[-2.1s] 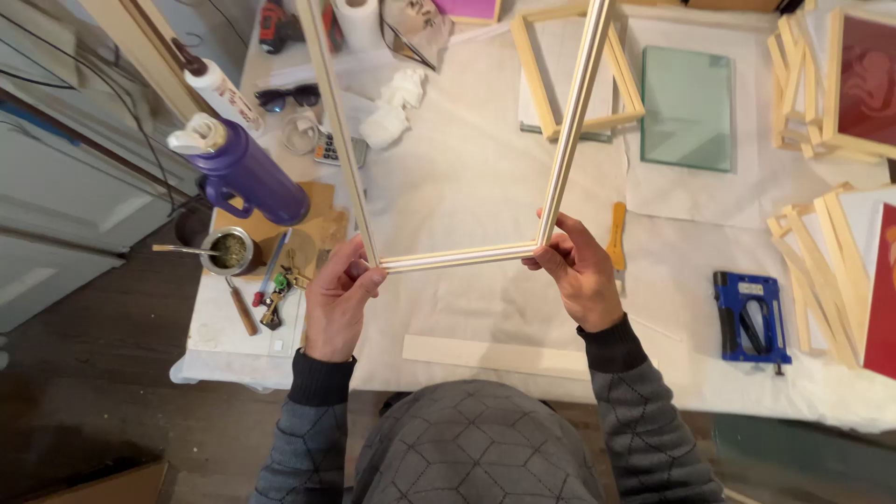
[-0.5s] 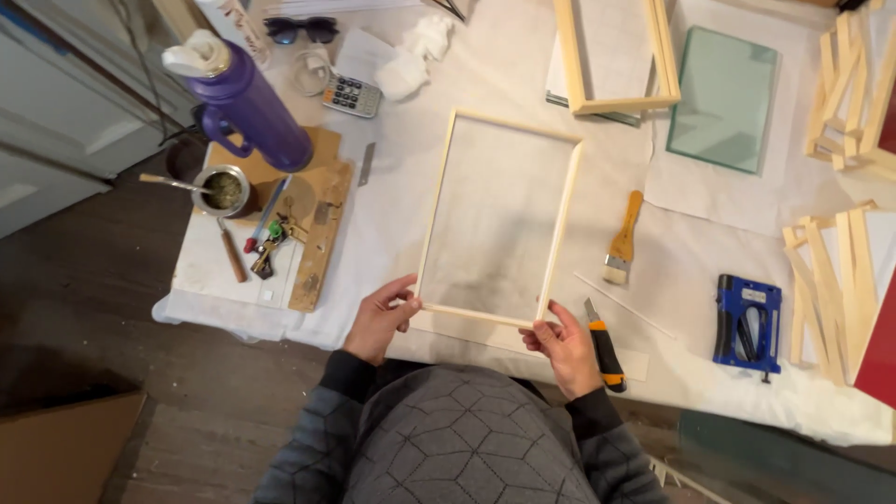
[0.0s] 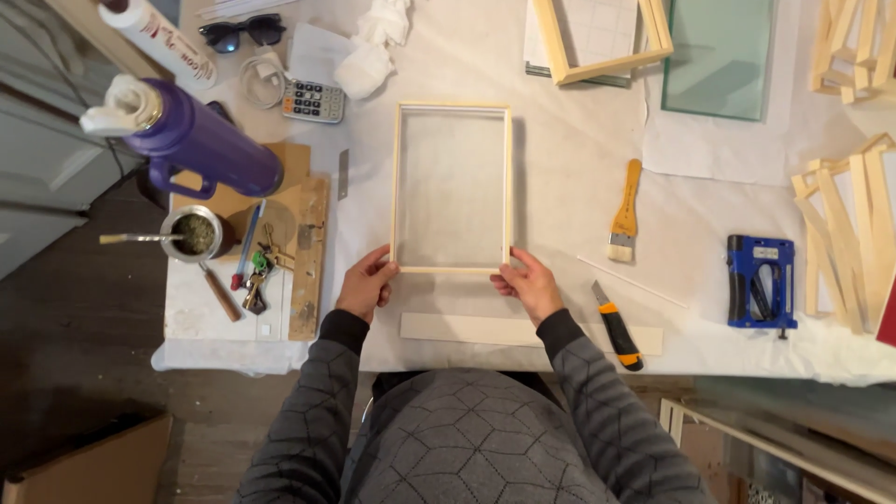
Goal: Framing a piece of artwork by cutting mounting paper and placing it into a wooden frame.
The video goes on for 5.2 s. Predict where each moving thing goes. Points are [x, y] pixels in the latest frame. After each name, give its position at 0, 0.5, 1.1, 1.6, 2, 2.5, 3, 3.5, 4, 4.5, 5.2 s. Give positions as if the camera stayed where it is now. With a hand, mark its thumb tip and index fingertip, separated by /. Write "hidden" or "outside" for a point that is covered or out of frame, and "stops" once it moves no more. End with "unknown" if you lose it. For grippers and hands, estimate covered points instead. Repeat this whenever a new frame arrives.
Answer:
orange and black utility knife: [617, 330] [617, 330] [641, 332] [624, 353] [624, 353] [609, 345] [641, 348] [709, 377] [700, 379] stops
thin white paper strip: [633, 281] [633, 281] [633, 281] [531, 282] [442, 282] [323, 283] [357, 289] stops
red and orange art print: [889, 319] [889, 319] [889, 319] [889, 319] [889, 319] [889, 319] [889, 319] [889, 319] [889, 319] outside [784, 238]
left hand: [395, 267]/[393, 250] [392, 251]/[390, 232] [378, 235]/[378, 229] [395, 292]/[396, 280] [494, 372]/[500, 363] [329, 319]/[324, 318] [383, 336]/[379, 318] [426, 341]/[416, 320] [456, 338]/[446, 320] [508, 341]/[501, 322] [541, 324]/[538, 304]
right hand: [504, 267]/[509, 249] [497, 255]/[504, 240] [635, 329]/[637, 322] [659, 322]/[661, 319] [548, 346]/[549, 335] [592, 351]/[604, 336] [631, 357]/[652, 342] [706, 385]/[729, 371] outside outside [758, 318]/[765, 292]

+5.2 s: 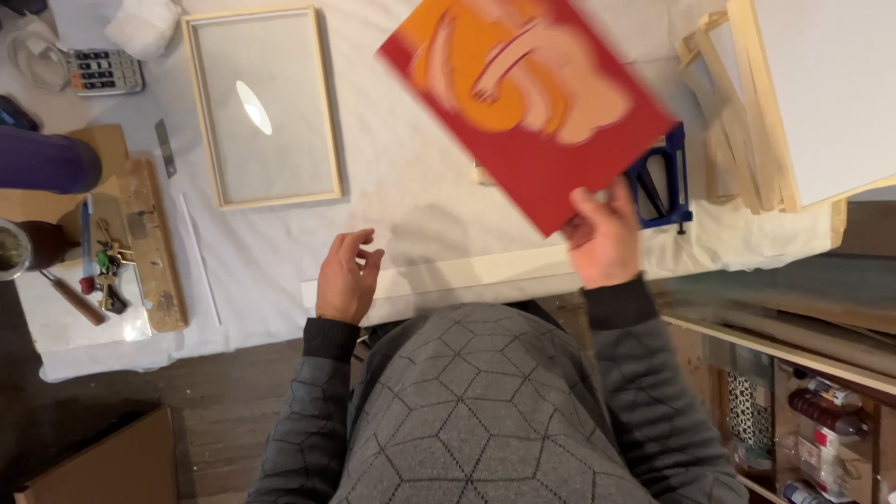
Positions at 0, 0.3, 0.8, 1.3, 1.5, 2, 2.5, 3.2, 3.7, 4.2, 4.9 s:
red and orange art print: [525, 95] [508, 119] [401, 189] [408, 228] [388, 243] [411, 240] [254, 180] [220, 152] [215, 162] [205, 171] [148, 205]
white gridded mounting paper: hidden hidden [505, 157] [419, 326] [393, 242] [292, 221] [302, 220] [316, 219] [334, 194] [317, 220] [283, 214]
flat wooden-handled brush: [482, 174] [482, 174] [482, 174] [482, 174] [482, 174] [482, 174] [486, 139] [696, 223] [661, 199] [665, 187] [659, 165]
long cream cardboard strip: [441, 276] [441, 276] [441, 276] [441, 276] [441, 276] [441, 276] [441, 276] [441, 276] [441, 276] [441, 276] [424, 267]
left hand: [379, 250]/[372, 231] [380, 248]/[373, 229] [300, 201]/[357, 196] [342, 228]/[365, 227] [310, 216]/[333, 201] [286, 246]/[326, 235] [157, 268]/[191, 216] [139, 259]/[166, 210] [131, 282]/[149, 231] [126, 300]/[140, 250] [74, 340]/[91, 274]
right hand: [582, 193]/[594, 160] [569, 214]/[577, 186] [480, 261]/[471, 248] [470, 303]/[445, 288] [496, 294]/[472, 281] [520, 255]/[512, 234] [482, 187]/[512, 172] [693, 262]/[688, 267] [674, 239]/[675, 250] [641, 238]/[655, 233] [532, 277]/[540, 269]

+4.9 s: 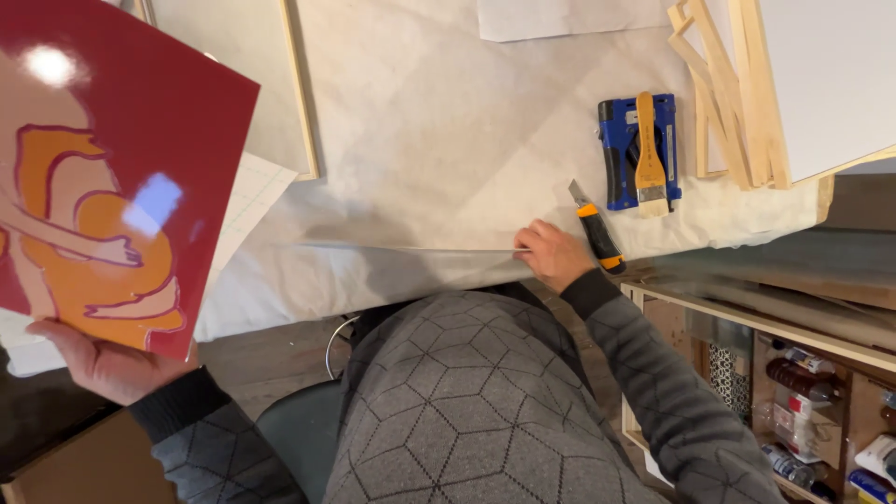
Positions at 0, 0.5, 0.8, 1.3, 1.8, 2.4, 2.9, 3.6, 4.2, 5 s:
red and orange art print: [105, 182] [120, 178] [128, 175] [54, 250] outside outside outside [117, 228] [336, 181] [382, 211]
white gridded mounting paper: [258, 193] [273, 184] [274, 198] [207, 224] [152, 254] hidden hidden hidden [187, 209] [268, 210]
long cream cardboard strip: [406, 249] [524, 155] [481, 109] stops
left hand: [27, 331]/[42, 260] [25, 324]/[52, 259] [25, 319]/[52, 261] outside outside outside outside outside [201, 241]/[223, 220] [276, 233]/[281, 215]
right hand: [516, 257]/[523, 249] [526, 252]/[539, 238] [508, 251]/[514, 235] [387, 273]/[374, 260] [325, 340]/[310, 331] [283, 283]/[285, 283] [236, 165]/[234, 159] [239, 142]/[234, 137] [440, 200]/[433, 185] [496, 208]/[487, 202]

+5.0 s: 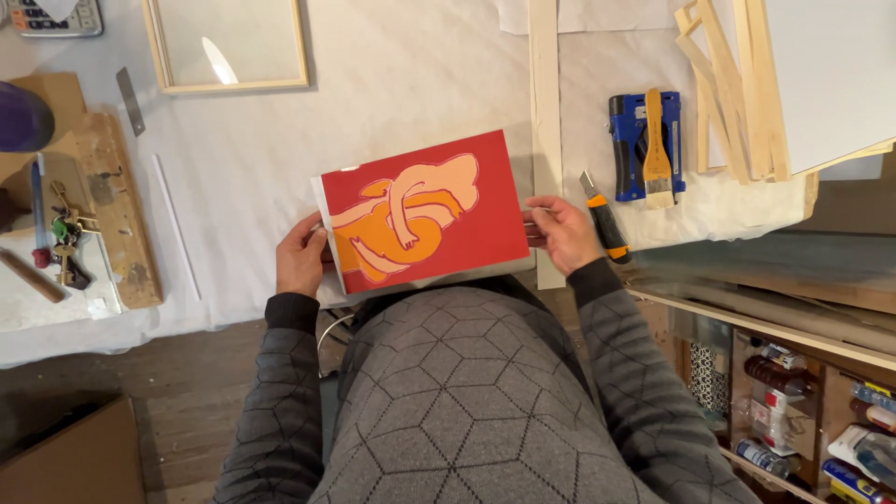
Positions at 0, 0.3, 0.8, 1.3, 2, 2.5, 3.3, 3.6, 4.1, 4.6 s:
red and orange art print: [426, 211] [443, 214] [478, 216] [524, 199] [470, 175] [447, 210] [433, 203] [429, 203] [429, 198] [446, 192]
white gridded mounting paper: [322, 207] [471, 141] [369, 213] [352, 179] stops
long cream cardboard strip: [546, 129] [546, 129] [546, 129] [546, 129] [546, 129] [546, 129] [558, 159] [552, 163] [554, 162] [532, 115]
left hand: [322, 230]/[326, 213] [348, 226]/[351, 209] [352, 221]/[352, 205] [354, 223]/[352, 199] [343, 199]/[350, 183] [361, 245]/[355, 222] [348, 238]/[335, 204] [346, 241]/[332, 206] [348, 236]/[336, 203] [351, 242]/[343, 210]
right hand: [538, 210]/[527, 205] [544, 213]/[530, 211] [571, 218]/[562, 208] [625, 212]/[618, 199] [594, 159]/[579, 149] [531, 212]/[540, 198] [538, 286]/[547, 262] [540, 283]/[548, 257] [536, 265]/[548, 244] [535, 249]/[541, 238]

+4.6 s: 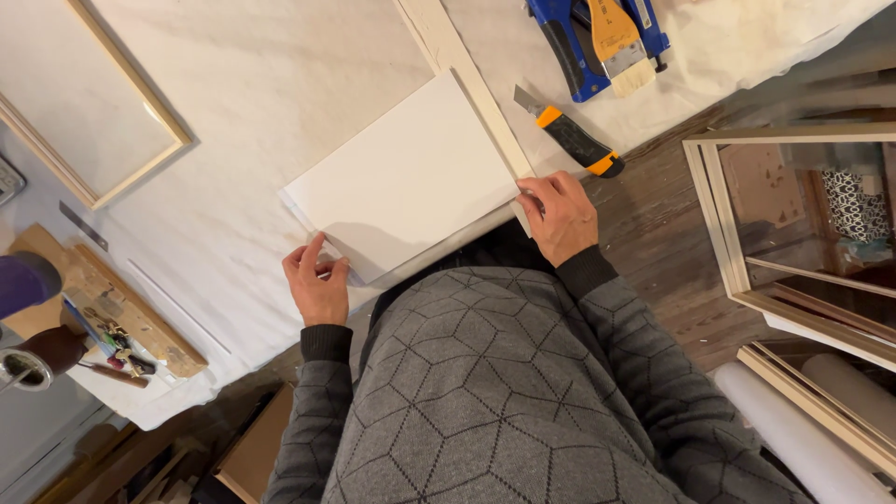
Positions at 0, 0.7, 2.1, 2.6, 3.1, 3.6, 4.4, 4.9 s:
orange and black utility knife: [573, 136] [573, 136] [496, 110] [483, 111] [481, 109] [491, 129] [534, 212] [546, 231]
red and orange art print: [402, 175] [401, 176] [388, 168] [380, 165] [378, 163] [379, 161] stops
left hand: [345, 261]/[323, 235] [342, 261]/[320, 235] [477, 175]/[447, 87] [475, 171]/[449, 88] [479, 186]/[449, 85] [484, 190]/[444, 85] [482, 187]/[437, 82] [484, 188]/[436, 80]
right hand: [522, 197]/[522, 183] [519, 198]/[519, 185] [505, 147]/[504, 96] [493, 145]/[487, 95] [493, 140]/[483, 96] [503, 157]/[493, 115] [542, 238]/[536, 202] [550, 257]/[547, 222]

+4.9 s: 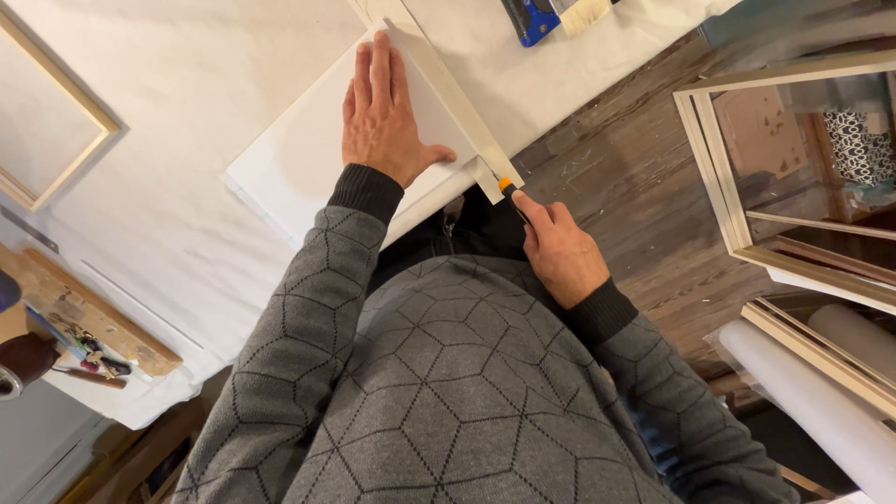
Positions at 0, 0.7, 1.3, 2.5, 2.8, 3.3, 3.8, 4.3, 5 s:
orange and black utility knife: [517, 203] [437, 78] [423, 73] [516, 180] [493, 162] [486, 116] [429, 74] [437, 86] [485, 48]
right hand: [527, 230]/[521, 193] [456, 119]/[446, 65] [439, 108]/[425, 59] [528, 208]/[522, 164] [503, 187]/[498, 148] [498, 149]/[493, 103] [444, 109]/[433, 56] [453, 119]/[442, 72] [489, 104]/[486, 42]

